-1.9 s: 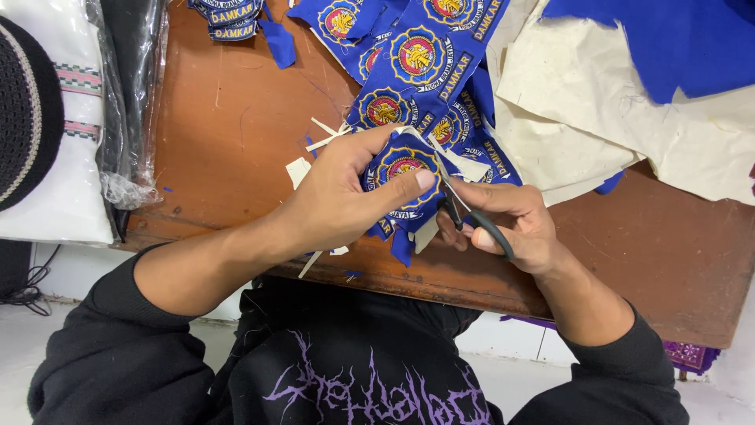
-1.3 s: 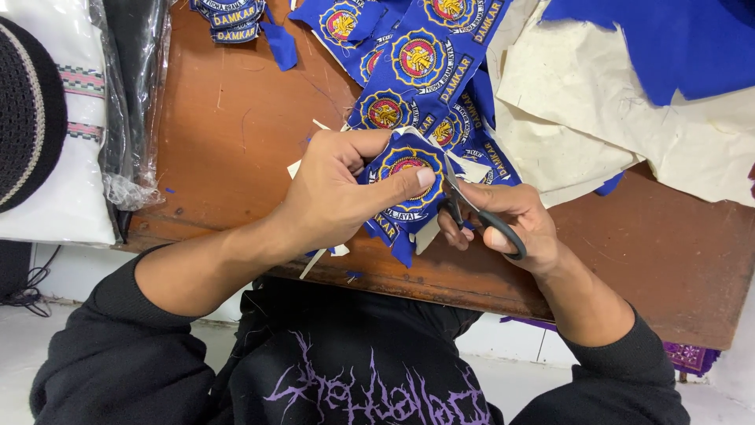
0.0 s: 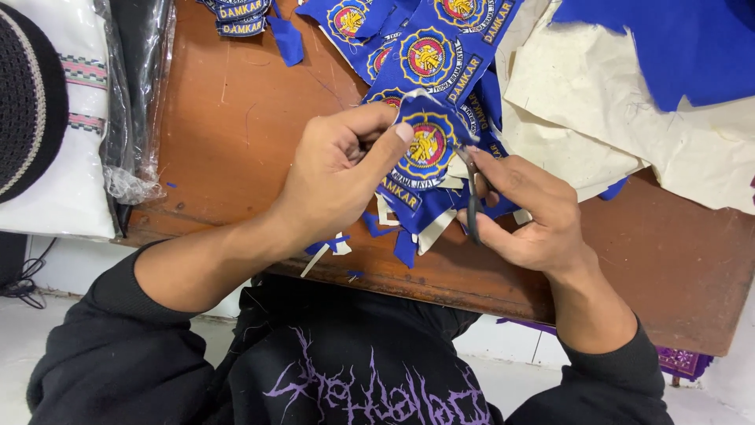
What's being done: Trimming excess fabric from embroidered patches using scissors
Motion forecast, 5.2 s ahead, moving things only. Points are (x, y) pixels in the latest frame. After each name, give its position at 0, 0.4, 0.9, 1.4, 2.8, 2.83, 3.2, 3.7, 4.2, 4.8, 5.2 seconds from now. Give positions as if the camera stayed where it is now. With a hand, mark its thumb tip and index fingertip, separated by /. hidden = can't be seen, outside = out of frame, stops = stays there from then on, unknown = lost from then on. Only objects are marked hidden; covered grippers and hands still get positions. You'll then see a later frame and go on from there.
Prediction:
blue embroidered DAMKAR patch: (422, 151) (403, 105) (425, 139) (424, 139) (411, 156) (410, 156) (425, 179) (433, 194) (426, 193) (431, 203) (428, 193)
black-handled scissors: (473, 192) (479, 170) (466, 170) (474, 170) (482, 214) (482, 213) (484, 210) (488, 215) (480, 214) (486, 219) (482, 212)
left hand: (406, 127)/(378, 162) (384, 93)/(384, 131) (409, 121)/(376, 165) (410, 120)/(400, 156) (429, 143)/(430, 133) (428, 141)/(431, 130) (445, 171)/(430, 162) (452, 187)/(399, 202) (448, 179)/(412, 199) (450, 193)/(434, 201) (448, 179)/(422, 199)
right hand: (467, 205)/(477, 155) (480, 176)/(485, 133) (470, 180)/(471, 142) (487, 160)/(469, 145) (481, 251)/(480, 203) (481, 249)/(481, 203) (484, 238)/(476, 196) (508, 248)/(475, 208) (487, 247)/(464, 207) (510, 254)/(464, 207) (502, 249)/(462, 199)

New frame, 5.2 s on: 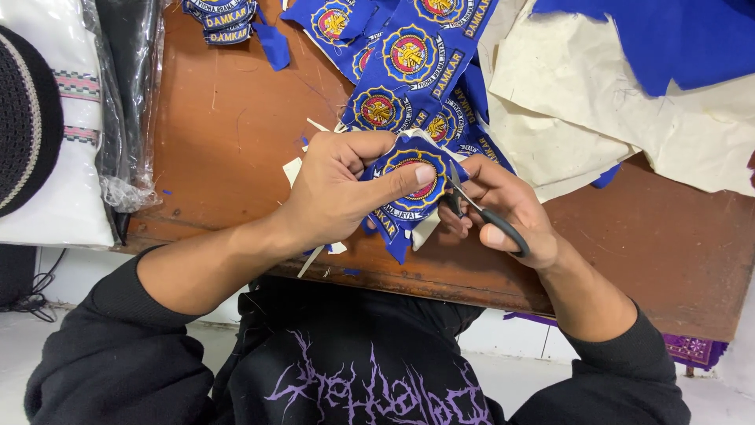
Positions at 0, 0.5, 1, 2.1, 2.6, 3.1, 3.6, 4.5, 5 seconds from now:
left hand: (429, 170)/(406, 191) (427, 169)/(401, 195) (429, 170)/(411, 193) (425, 167)/(411, 187) (425, 170)/(418, 190) (422, 179)/(391, 202) (428, 186)/(438, 198) (427, 182)/(437, 189) (427, 182)/(430, 196)
right hand: (485, 236)/(448, 191) (478, 235)/(447, 190) (478, 232)/(447, 188) (464, 233)/(458, 200) (456, 227)/(451, 193) (452, 231)/(438, 205) (459, 237)/(434, 187) (460, 235)/(431, 190) (459, 231)/(427, 177)

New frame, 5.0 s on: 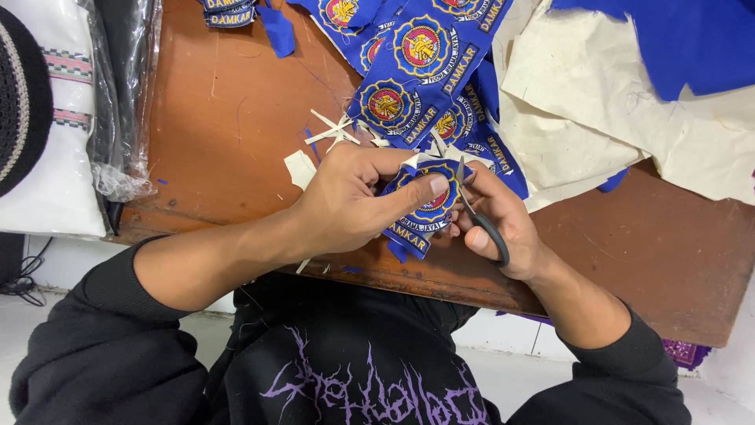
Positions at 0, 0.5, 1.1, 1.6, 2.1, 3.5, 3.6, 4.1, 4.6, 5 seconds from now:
left hand: (440, 184)/(441, 197) (441, 183)/(439, 206) (440, 180)/(422, 210) (440, 181)/(438, 204) (440, 181)/(435, 203) (438, 169)/(438, 197) (438, 169)/(438, 197) (439, 171)/(431, 201) (440, 169)/(431, 203) (440, 168)/(425, 192)
right hand: (469, 235)/(435, 176) (468, 233)/(434, 180) (468, 233)/(438, 191) (464, 232)/(452, 200) stops

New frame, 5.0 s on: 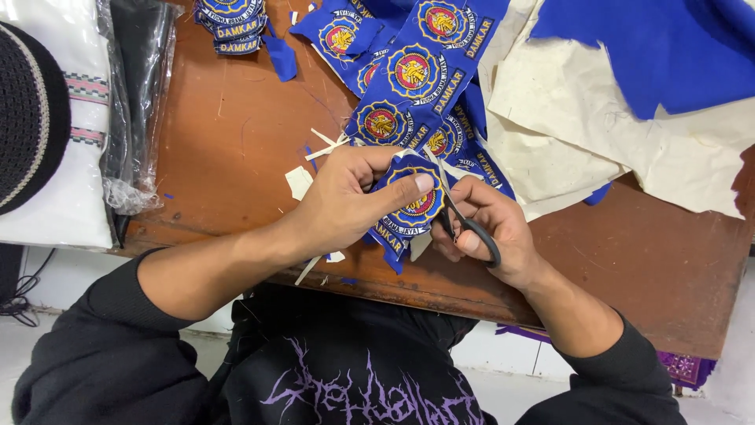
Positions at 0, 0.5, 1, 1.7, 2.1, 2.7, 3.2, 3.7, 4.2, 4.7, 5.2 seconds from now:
blue embroidered DAMKAR patch: (410, 199) (410, 197) (412, 202) (410, 198) (412, 190) (407, 191) (407, 193) (406, 197) (408, 193) (401, 181) (403, 199)
left hand: (430, 179)/(417, 202) (426, 176)/(382, 200) (428, 180)/(408, 206) (422, 177)/(427, 180) (426, 174)/(425, 176) (417, 173)/(419, 177) (416, 177)/(420, 179) (416, 176)/(419, 180) (426, 181)/(425, 176) (421, 167)/(418, 163) (419, 177)/(417, 179)
right hand: (462, 237)/(447, 214) (461, 235)/(451, 218) (460, 237)/(450, 215) (456, 237)/(443, 207) (460, 236)/(448, 205) (451, 236)/(441, 206) (451, 239)/(442, 207) (456, 246)/(441, 215) (459, 242)/(446, 211) (456, 242)/(442, 211) (454, 252)/(440, 222)

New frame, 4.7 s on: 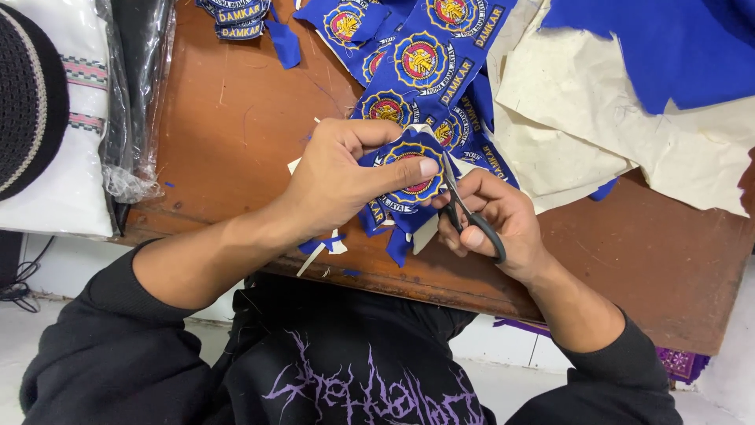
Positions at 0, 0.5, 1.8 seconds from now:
blue embroidered DAMKAR patch: (408, 175) (409, 192) (415, 193)
left hand: (429, 160)/(426, 156) (427, 171)/(424, 172) (435, 184)/(435, 182)

